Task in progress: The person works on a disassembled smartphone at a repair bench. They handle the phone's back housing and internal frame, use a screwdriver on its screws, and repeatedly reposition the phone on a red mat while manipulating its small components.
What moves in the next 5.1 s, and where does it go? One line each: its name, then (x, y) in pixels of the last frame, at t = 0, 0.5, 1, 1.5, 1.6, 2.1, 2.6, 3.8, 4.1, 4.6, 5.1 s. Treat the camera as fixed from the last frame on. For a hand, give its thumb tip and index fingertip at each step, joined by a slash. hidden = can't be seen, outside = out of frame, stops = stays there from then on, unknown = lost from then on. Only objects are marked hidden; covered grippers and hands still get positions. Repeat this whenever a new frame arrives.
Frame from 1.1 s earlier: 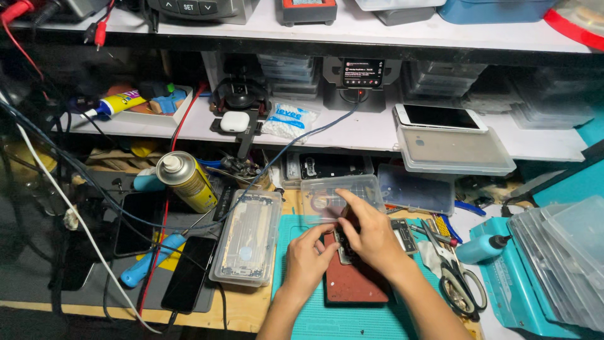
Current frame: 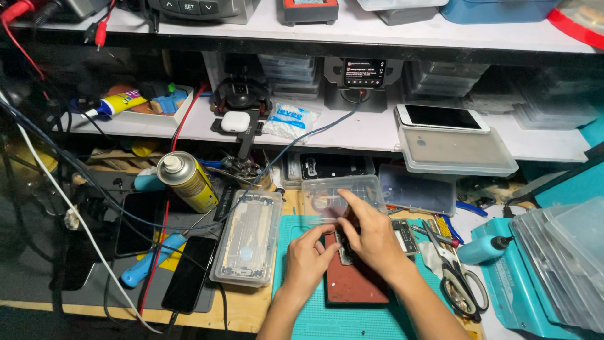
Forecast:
precision screwdriver: (345, 215) (345, 215) (347, 215) (346, 217) (346, 215) (366, 202) (362, 193) (362, 227) (361, 229) (363, 226) (363, 233)
left hand: (338, 246)/(333, 228) (338, 246)/(332, 227) (339, 246)/(331, 227) (338, 245)/(333, 227) (338, 246)/(333, 227) (324, 250)/(319, 232) (331, 245)/(327, 235) (340, 233)/(337, 230) (328, 209)/(331, 206) (332, 224)/(332, 218) (342, 261)/(337, 227)
right hand: (340, 221)/(340, 189) (340, 222)/(341, 190) (341, 223)/(343, 190) (342, 224)/(339, 191) (342, 223)/(341, 189) (356, 212)/(366, 181) (354, 203)/(358, 197) (359, 237)/(360, 230) (358, 238)/(361, 232) (358, 237)/(365, 204) (362, 244)/(366, 211)

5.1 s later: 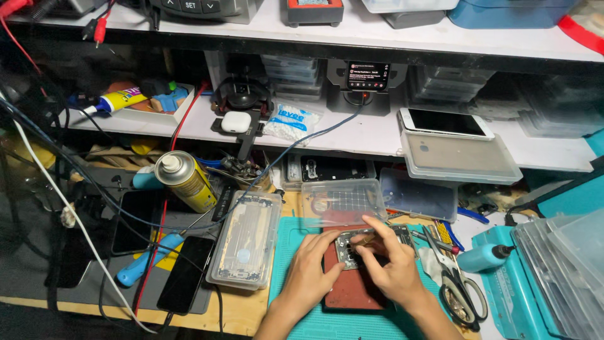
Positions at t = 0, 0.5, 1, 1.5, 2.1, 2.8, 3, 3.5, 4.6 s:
precision screwdriver: (362, 238) (357, 238) (342, 245) (341, 246) (342, 245) (348, 239) (344, 242) (341, 243) (340, 248)
left hand: (341, 266)/(336, 231) (343, 267)/(338, 234) (341, 268)/(339, 249) (338, 266)/(338, 249) (339, 266)/(339, 249) (343, 257)/(339, 244) (336, 258)/(334, 244) (338, 261)/(333, 249) (335, 264)/(329, 245)
right hand: (361, 249)/(366, 216) (354, 249)/(357, 219) (344, 246)/(340, 225) (345, 252)/(338, 226) (345, 252)/(337, 225) (346, 246)/(345, 221) (345, 247)/(342, 221) (345, 250)/(341, 224) (345, 249)/(338, 219)

